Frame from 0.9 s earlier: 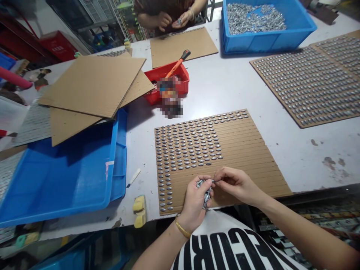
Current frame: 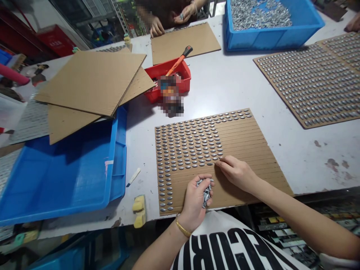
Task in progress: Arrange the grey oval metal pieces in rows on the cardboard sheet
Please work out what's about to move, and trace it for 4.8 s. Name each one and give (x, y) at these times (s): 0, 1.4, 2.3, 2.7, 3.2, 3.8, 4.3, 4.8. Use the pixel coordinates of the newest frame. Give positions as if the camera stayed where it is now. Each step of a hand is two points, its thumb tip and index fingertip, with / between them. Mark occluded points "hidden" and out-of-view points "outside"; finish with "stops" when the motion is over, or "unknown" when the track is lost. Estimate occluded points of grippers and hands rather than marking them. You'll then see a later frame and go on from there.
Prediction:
handful of grey oval metal pieces: (206, 193) (206, 195) (193, 197) (178, 196) (178, 196) (171, 209) (159, 220) (163, 222)
grey oval metal piece: hidden hidden hidden hidden hidden (191, 188) (174, 178) (174, 177)
left hand: (210, 179)/(209, 177) (207, 183)/(209, 180) (196, 180)/(198, 181) (179, 180)/(183, 178) (181, 179)/(181, 181) (170, 190)/(176, 189) (160, 203)/(166, 194) (163, 205)/(170, 196)
right hand: (224, 167)/(217, 166) (230, 166)/(222, 166) (221, 152)/(212, 149) (181, 112)/(168, 111) (184, 140)/(174, 137) (197, 192)/(192, 191) (179, 182)/(173, 182) (178, 180)/(174, 181)

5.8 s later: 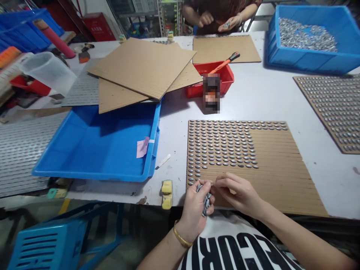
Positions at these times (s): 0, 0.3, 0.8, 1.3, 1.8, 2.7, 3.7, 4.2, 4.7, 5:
handful of grey oval metal pieces: (205, 200) (208, 200) (206, 201) (207, 201) (209, 202) (216, 196) (217, 200) (218, 199) (218, 201) (217, 204)
grey oval metal piece: (213, 184) (210, 168) (211, 167) stops
grey oval metal piece: hidden hidden hidden hidden hidden (222, 183) (218, 167) stops
left hand: (209, 182)/(209, 185) (208, 185)/(209, 182) (206, 185)/(211, 182) (206, 183)/(209, 184) (206, 181)/(211, 179) (220, 181)/(220, 185) (217, 184)/(218, 183) (219, 181)/(218, 184) (219, 186)/(218, 184) (217, 187)/(219, 186)
right hand: (222, 187)/(215, 188) (216, 170)/(211, 171) (216, 171)/(213, 174) (215, 169)/(213, 172) (215, 187)/(208, 184) (228, 186)/(222, 183) (227, 172)/(219, 171) (225, 173)/(216, 170) (223, 176)/(220, 176) (224, 170)/(219, 170)

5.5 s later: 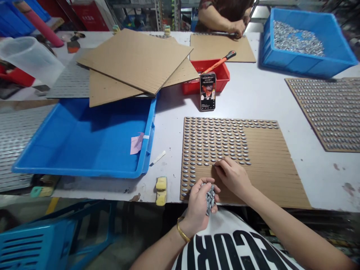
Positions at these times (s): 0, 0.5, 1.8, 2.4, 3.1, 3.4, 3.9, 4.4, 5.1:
left hand: (211, 184)/(212, 182) (212, 184)/(213, 182) (214, 179)/(216, 178) stops
right hand: (219, 166)/(217, 167) (223, 167)/(222, 169) (224, 168)/(217, 167) (222, 170)/(215, 167) (220, 170)/(212, 168) (218, 169)/(213, 168) (217, 165)/(215, 166) (216, 165)/(216, 168) (222, 185)/(215, 183)

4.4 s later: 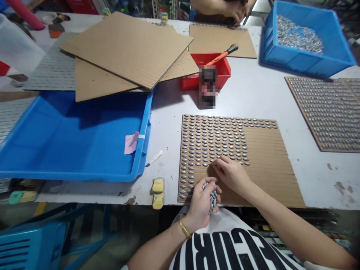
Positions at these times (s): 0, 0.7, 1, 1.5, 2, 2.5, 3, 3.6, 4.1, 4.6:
left hand: (215, 182)/(215, 181) (215, 181)/(216, 180) (218, 180)/(220, 186) (215, 180)/(216, 185) (215, 181)/(214, 187) (214, 181)/(213, 186) (213, 181)/(214, 185) (215, 182)/(214, 186) (217, 182)/(215, 184) (225, 181)/(221, 183)
right hand: (216, 165)/(215, 168) (222, 188)/(215, 186) (225, 186)/(221, 187) (224, 165)/(217, 162) (217, 161)/(215, 162) (216, 161)/(217, 165) (220, 161)/(219, 162) (218, 160)/(213, 159) (225, 162)/(220, 160) (230, 185)/(226, 184)

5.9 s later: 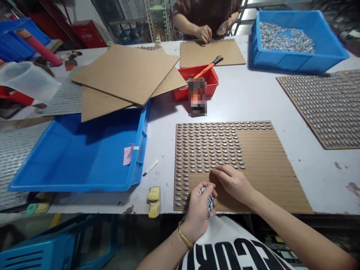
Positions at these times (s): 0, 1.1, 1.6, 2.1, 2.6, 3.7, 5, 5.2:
handful of grey oval metal pieces: (209, 202) (209, 200) (209, 201) (209, 201) (209, 200) (218, 202) (217, 195) (213, 198)
grey oval metal piece: hidden hidden hidden hidden hidden hidden (226, 185) (228, 176)
left hand: (213, 185)/(214, 188) (212, 184)/(212, 188) (212, 185)/(212, 189) (212, 186)/(213, 188) (213, 186)/(213, 188) (217, 183)/(222, 183) (224, 183)/(222, 188) (211, 178)/(218, 182)
right hand: (220, 175)/(212, 173) (221, 173)/(213, 173) (221, 176)/(212, 174) (220, 176)/(212, 174) (221, 176)/(213, 174) (221, 191)/(216, 193) (233, 189)/(226, 187) (236, 181)/(230, 179)

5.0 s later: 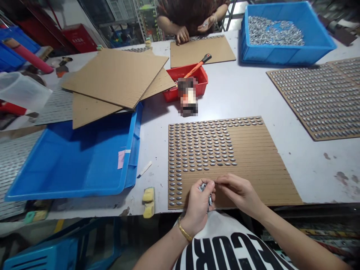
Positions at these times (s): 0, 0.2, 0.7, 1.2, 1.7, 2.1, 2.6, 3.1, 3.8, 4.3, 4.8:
handful of grey oval metal pieces: (208, 194) (204, 196) (203, 199) stops
grey oval metal piece: (216, 183) (219, 174) (212, 168) (212, 167) (212, 168) (213, 168) (213, 167) (218, 177) (211, 184) (208, 180) (210, 182)
left hand: (213, 181)/(213, 186) (201, 177)/(209, 180) (205, 183)/(206, 184) stops
right hand: (222, 187)/(216, 185) (226, 179)/(220, 177) (219, 171)/(213, 171) (220, 171)/(213, 172) (217, 171)/(216, 173) (217, 169)/(217, 172) (217, 169)/(217, 171) (223, 179)/(222, 181) (215, 188)/(214, 193) (215, 186)/(212, 188) (218, 190)/(217, 192)

